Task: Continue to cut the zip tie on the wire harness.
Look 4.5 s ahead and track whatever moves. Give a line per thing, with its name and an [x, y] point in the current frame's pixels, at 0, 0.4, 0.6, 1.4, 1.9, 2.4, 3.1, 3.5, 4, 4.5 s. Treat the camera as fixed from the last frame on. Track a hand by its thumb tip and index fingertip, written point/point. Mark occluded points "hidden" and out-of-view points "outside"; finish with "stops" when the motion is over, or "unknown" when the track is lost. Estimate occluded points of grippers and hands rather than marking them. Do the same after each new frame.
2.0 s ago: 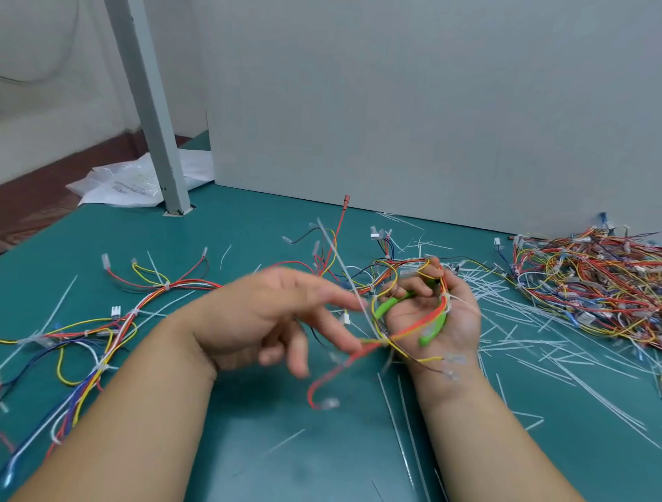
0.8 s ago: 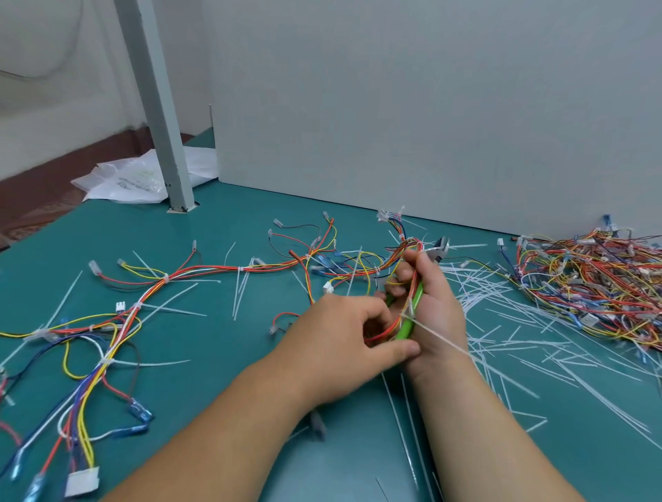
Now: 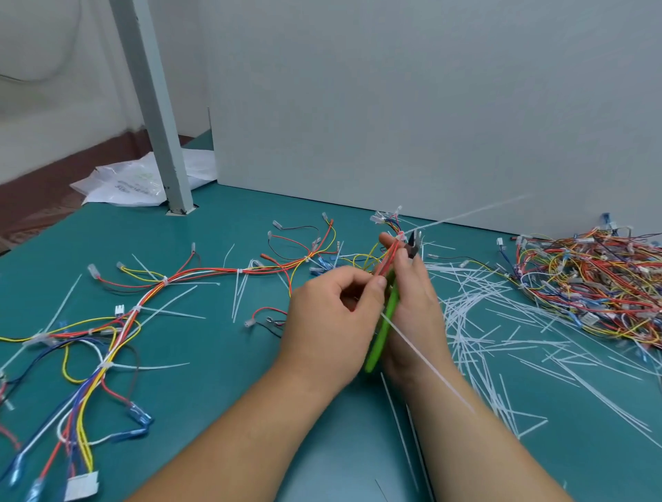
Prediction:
multicolored wire harness: [290, 266] [280, 268] [282, 267] [247, 270] [246, 271] [255, 268] [273, 247] [244, 246] stops
green-handled wire cutters: [394, 291] [389, 281] [403, 296] [431, 298] [433, 300] [428, 297] [456, 299] [453, 299] [425, 300] [424, 297]
left hand: [381, 280]/[386, 290] [354, 263]/[362, 252] [364, 275]/[373, 264] [355, 275]/[335, 226] [321, 238]/[316, 246] [380, 246]/[384, 244] [306, 261]/[283, 262] [342, 311]/[327, 297] [350, 242]/[351, 247] [423, 300]/[399, 275]
right hand: [390, 247]/[375, 235] [373, 271]/[387, 258] [395, 261]/[393, 255] [430, 252]/[428, 247] [432, 255]/[433, 252] [415, 254]/[412, 249] [447, 263]/[451, 258] [445, 266]/[448, 262] [422, 263]/[423, 260] [414, 262]/[415, 257]

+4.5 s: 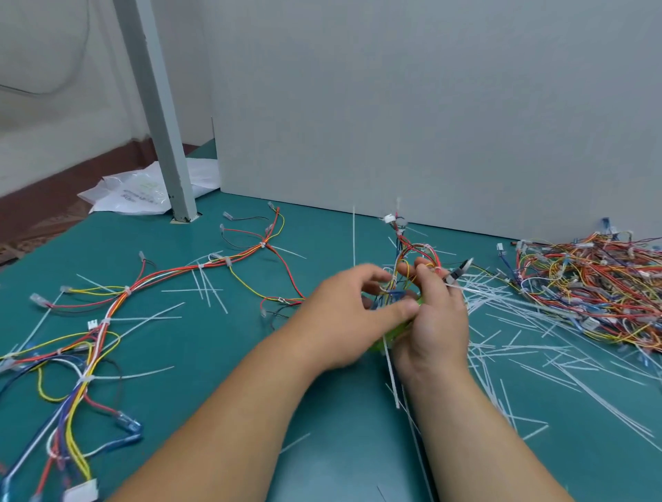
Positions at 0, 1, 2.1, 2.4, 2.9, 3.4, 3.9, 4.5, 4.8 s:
green-handled wire cutters: [424, 302] [410, 303] [385, 304] [382, 278] [387, 270] [379, 269] [384, 275] [398, 268] [393, 269]
left hand: [422, 305]/[398, 281] [365, 320]/[371, 281] [348, 268]/[343, 262] [342, 266]/[335, 257] [342, 267]/[339, 253] [340, 273]/[350, 262] [349, 269]/[336, 243] [368, 263]/[361, 241] [374, 284]/[373, 264]
right hand: [414, 268]/[414, 263] [389, 263]/[380, 247] [364, 274]/[369, 284] [347, 288]/[377, 269] [363, 278]/[391, 249] [361, 280]/[384, 248] [369, 280]/[379, 252] [374, 268]/[374, 252] [370, 272]/[367, 254]

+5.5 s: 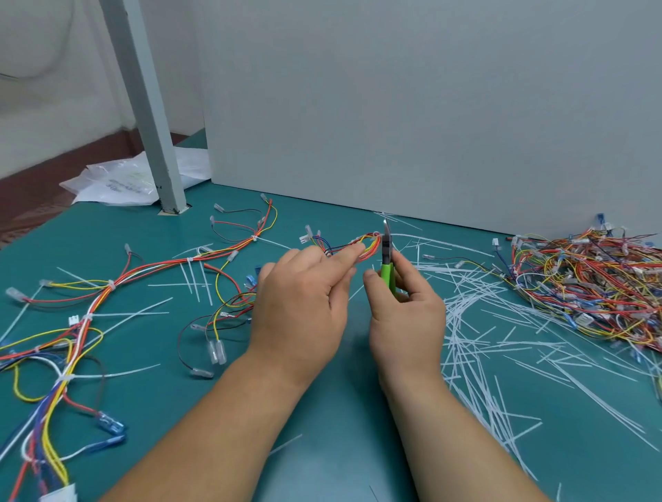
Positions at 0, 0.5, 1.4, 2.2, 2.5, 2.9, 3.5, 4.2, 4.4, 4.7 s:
left hand: [349, 264]/[363, 242] [351, 265]/[365, 242] [357, 271]/[370, 247] [360, 273]/[373, 248] stops
right hand: [368, 270]/[379, 251] [368, 270]/[373, 254] [365, 278]/[373, 297] [370, 276]/[379, 300] [362, 277]/[372, 293] [371, 280]/[374, 293] [373, 280]/[378, 299] [372, 281]/[375, 293] stops

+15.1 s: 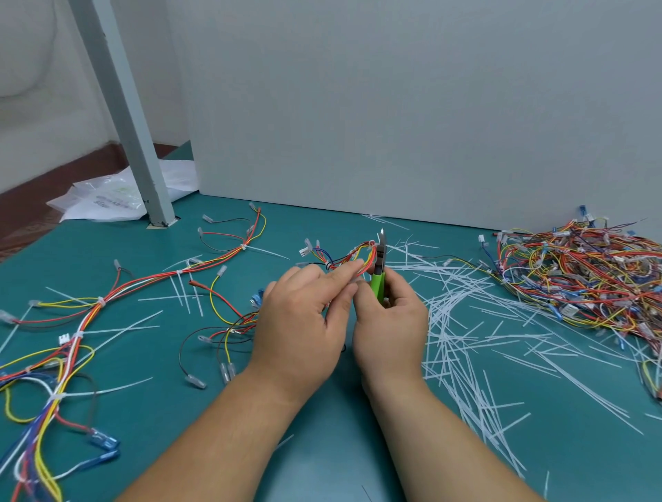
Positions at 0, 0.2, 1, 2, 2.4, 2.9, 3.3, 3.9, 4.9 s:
left hand: [353, 279]/[362, 255] [352, 280]/[362, 255] [352, 280]/[362, 254] [353, 281]/[362, 256] [353, 282]/[363, 255] [353, 282]/[363, 255] [343, 276]/[355, 247] [341, 273]/[350, 246] [335, 274]/[350, 250]
right hand: [360, 283]/[363, 294] [361, 282]/[362, 295] [358, 283]/[356, 286] [359, 281]/[355, 286] [355, 280]/[349, 279] [357, 281]/[353, 284] [356, 279]/[365, 284] [354, 272]/[353, 289] [355, 277]/[370, 306]

